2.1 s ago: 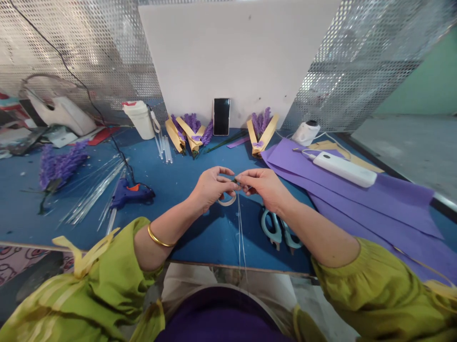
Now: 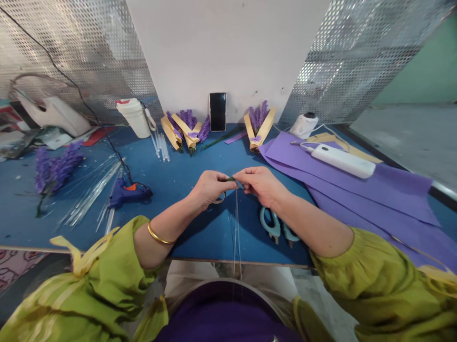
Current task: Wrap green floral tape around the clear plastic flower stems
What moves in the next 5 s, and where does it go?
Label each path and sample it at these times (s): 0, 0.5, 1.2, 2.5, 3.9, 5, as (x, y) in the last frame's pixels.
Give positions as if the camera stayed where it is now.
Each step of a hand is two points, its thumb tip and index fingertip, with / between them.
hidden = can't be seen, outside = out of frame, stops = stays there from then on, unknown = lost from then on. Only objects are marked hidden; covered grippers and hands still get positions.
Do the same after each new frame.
green floral tape roll: (219, 197) (218, 197) (213, 210) (212, 186) (216, 193) (217, 190)
bunch of clear plastic stems: (237, 228) (237, 228) (232, 229) (226, 220) (234, 227) (222, 216)
left hand: (243, 185)/(234, 190) (242, 184)/(234, 189) (237, 185)/(230, 193) (229, 171)/(229, 176) (238, 182)/(232, 186) (236, 176)/(229, 179)
right hand: (233, 177)/(239, 181) (233, 176)/(235, 180) (237, 181)/(236, 182) (225, 169)/(234, 170) (225, 173)/(236, 177) (230, 170)/(233, 171)

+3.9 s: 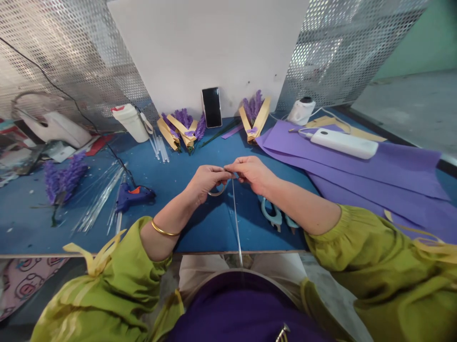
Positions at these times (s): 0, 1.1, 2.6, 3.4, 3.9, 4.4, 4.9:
green floral tape roll: (216, 188) (216, 186) (212, 178) (216, 182) (208, 183) (206, 187) (208, 187)
bunch of clear plastic stems: (236, 219) (224, 210) (259, 191) (261, 184) (261, 184) (259, 185) (263, 175)
left hand: (236, 176)/(231, 180) (233, 170)/(228, 174) (221, 157)/(224, 161) (222, 158)/(222, 157) (218, 155)/(220, 159) (219, 156)/(219, 159) (224, 157)/(222, 160)
right hand: (223, 168)/(235, 171) (228, 165)/(230, 165) (229, 166)/(222, 160) (233, 166)/(221, 154) (234, 166)/(221, 154) (230, 164)/(220, 155) (233, 159)/(227, 158)

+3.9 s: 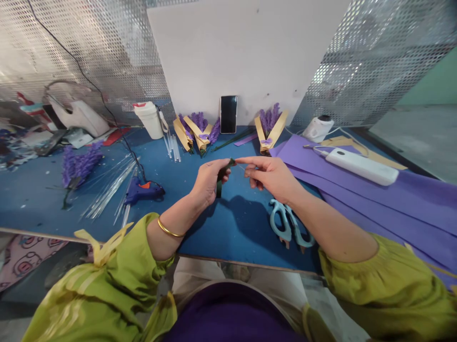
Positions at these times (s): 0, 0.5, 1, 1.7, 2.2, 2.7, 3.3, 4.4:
bunch of clear plastic stems: (273, 197) (271, 197) (277, 187) (276, 189) (275, 189) (292, 197) (295, 191) (272, 214)
left hand: (233, 161)/(233, 165) (234, 162)/(233, 165) (239, 164)/(236, 167) (238, 164)/(236, 168) (237, 165)/(234, 167) (236, 166)/(234, 168) (235, 164)/(228, 174) (234, 161)/(234, 167)
right hand: (248, 174)/(235, 161) (244, 172)/(234, 161) (247, 168)/(241, 166) (246, 168)/(238, 163) (245, 169)/(236, 165) (248, 169)/(236, 166) (246, 174)/(237, 168) (240, 173)/(240, 169)

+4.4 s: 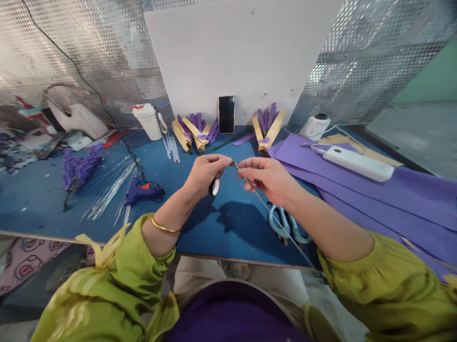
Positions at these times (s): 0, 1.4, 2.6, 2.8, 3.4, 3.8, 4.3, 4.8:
bunch of clear plastic stems: (270, 211) (275, 223) (278, 214) (271, 211) (275, 227) (279, 239) (267, 224) (250, 217)
left hand: (233, 160)/(232, 166) (236, 167)/(234, 172) (236, 162)/(235, 166) (236, 162)/(235, 167) (238, 165)/(236, 170) (237, 164)/(233, 169) (235, 164)/(231, 168) (238, 170)/(234, 174)

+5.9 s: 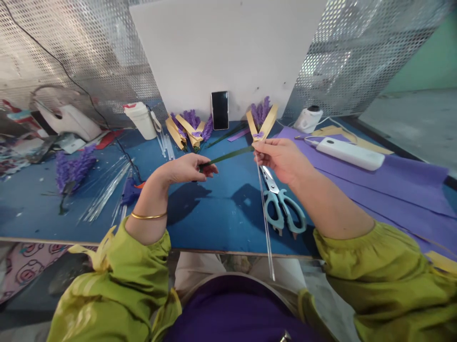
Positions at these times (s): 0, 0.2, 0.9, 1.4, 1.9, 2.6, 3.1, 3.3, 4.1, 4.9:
green floral tape roll: (206, 169) (195, 169) (219, 181) (212, 200) (214, 199) stops
bunch of clear plastic stems: (264, 209) (249, 206) (244, 213) (243, 212) (244, 215) (241, 211) (242, 212) (243, 212) (239, 213) (244, 214)
left hand: (206, 181)/(219, 174) (201, 183)/(212, 168) (236, 159)/(238, 173) (241, 167)/(238, 171) (243, 174)/(238, 178) (244, 172)/(239, 174) (245, 174)/(240, 177) (244, 176)/(240, 178) (244, 172)/(240, 174) (242, 169)/(243, 176)
right hand: (251, 145)/(256, 151) (248, 149)/(251, 154) (238, 158)/(242, 164) (236, 158)/(240, 165) (234, 163)/(244, 169) (235, 159)/(238, 167) (233, 163)/(242, 169) (232, 165)/(241, 170) (235, 157)/(235, 165) (235, 160)/(249, 167)

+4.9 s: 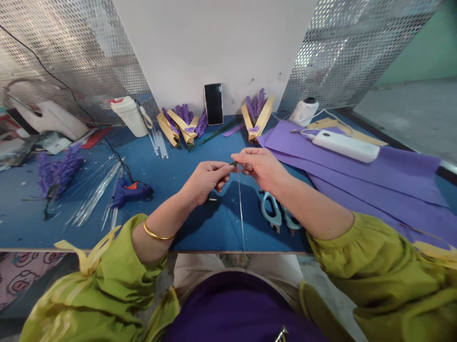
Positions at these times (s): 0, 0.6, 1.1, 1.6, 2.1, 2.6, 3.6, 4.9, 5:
bunch of clear plastic stems: (241, 213) (235, 213) (240, 216) (233, 211) (240, 211) (232, 209) (243, 205) (241, 216) (240, 215)
left hand: (238, 165)/(239, 173) (241, 171)/(239, 176) (241, 170)/(236, 176) (242, 171)/(244, 174) (240, 170)/(241, 175) (242, 170)/(242, 176) (227, 157)/(230, 162) (236, 163)/(237, 173) (240, 166)/(239, 177)
right hand: (231, 157)/(245, 164) (228, 157)/(246, 166) (231, 155)/(230, 160) (228, 158)/(241, 165) (236, 144)/(234, 158) (229, 159)/(236, 165) (221, 168)/(224, 172) (234, 149)/(229, 155) (232, 154)/(229, 160)

